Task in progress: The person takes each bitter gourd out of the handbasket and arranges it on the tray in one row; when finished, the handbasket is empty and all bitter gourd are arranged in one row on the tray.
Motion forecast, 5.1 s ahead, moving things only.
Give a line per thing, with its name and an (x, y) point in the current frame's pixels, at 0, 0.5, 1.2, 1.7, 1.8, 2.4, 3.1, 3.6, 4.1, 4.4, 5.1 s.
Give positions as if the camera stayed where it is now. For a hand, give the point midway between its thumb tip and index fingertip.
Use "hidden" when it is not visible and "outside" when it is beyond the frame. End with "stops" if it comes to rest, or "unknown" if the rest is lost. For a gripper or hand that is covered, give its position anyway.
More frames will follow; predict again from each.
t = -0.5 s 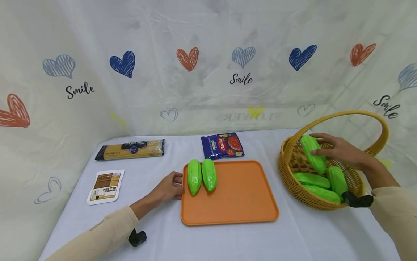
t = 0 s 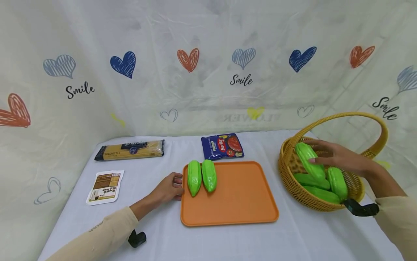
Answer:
green bitter gourd: (310, 162) (311, 172) (302, 182) (285, 183) (282, 183) (265, 184) (250, 182) (242, 181) (234, 179) (229, 177) (224, 176)
right hand: (315, 151) (312, 161) (301, 170) (285, 172) (282, 172) (266, 174) (251, 171) (243, 170) (236, 168) (231, 167) (227, 165)

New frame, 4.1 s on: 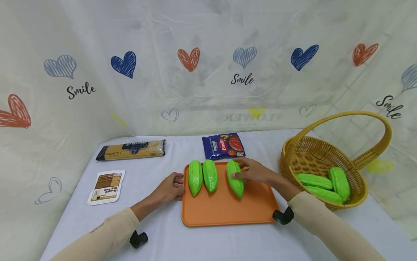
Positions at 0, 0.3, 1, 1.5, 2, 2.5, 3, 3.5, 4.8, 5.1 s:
green bitter gourd: (235, 179) (231, 177) (225, 176) stops
right hand: (237, 168) (233, 167) (228, 165) (229, 164) (241, 164) (263, 173) (290, 183) (309, 168) (309, 174) (311, 176)

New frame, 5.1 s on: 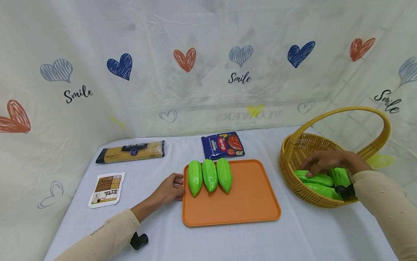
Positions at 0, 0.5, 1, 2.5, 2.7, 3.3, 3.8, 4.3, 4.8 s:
green bitter gourd: (314, 178) (315, 178) (313, 175) (320, 168) (315, 171) (291, 173) (268, 171) (255, 168) (247, 172)
right hand: (310, 174) (310, 175) (312, 168) (320, 159) (312, 163) (287, 169) (274, 172) (261, 162) (252, 163)

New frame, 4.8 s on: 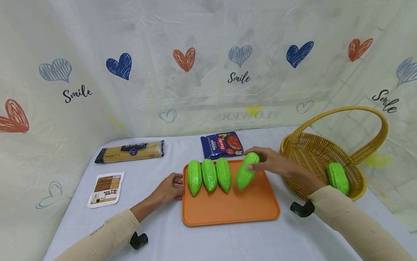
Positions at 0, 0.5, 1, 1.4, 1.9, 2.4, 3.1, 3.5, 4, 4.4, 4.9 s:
green bitter gourd: (247, 171) (244, 171) (241, 172) (238, 172) (237, 173) stops
right hand: (251, 162) (246, 160) (242, 160) (239, 160) (239, 161) (236, 162) (236, 161) (238, 161) (247, 161) (265, 165) (291, 169)

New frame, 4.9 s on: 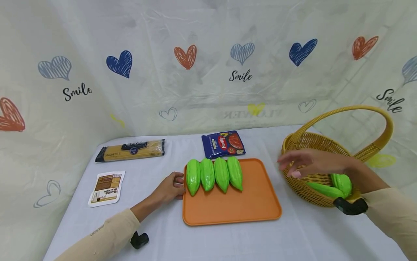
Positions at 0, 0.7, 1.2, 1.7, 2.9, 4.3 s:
green bitter gourd: (341, 182) (341, 182) (341, 182) (341, 182) (329, 178) (326, 167)
right hand: (293, 169) (311, 155) (318, 153) (322, 153) (324, 169) (322, 154)

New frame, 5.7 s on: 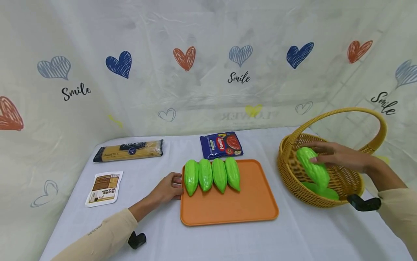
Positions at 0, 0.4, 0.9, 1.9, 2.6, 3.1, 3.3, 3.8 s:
green bitter gourd: (313, 168) (311, 175) (307, 179) (287, 180) (270, 176) (261, 178) (258, 178) (252, 177)
right hand: (315, 153) (311, 159) (307, 162) (288, 165) (271, 162) (261, 164) (258, 165) (252, 163)

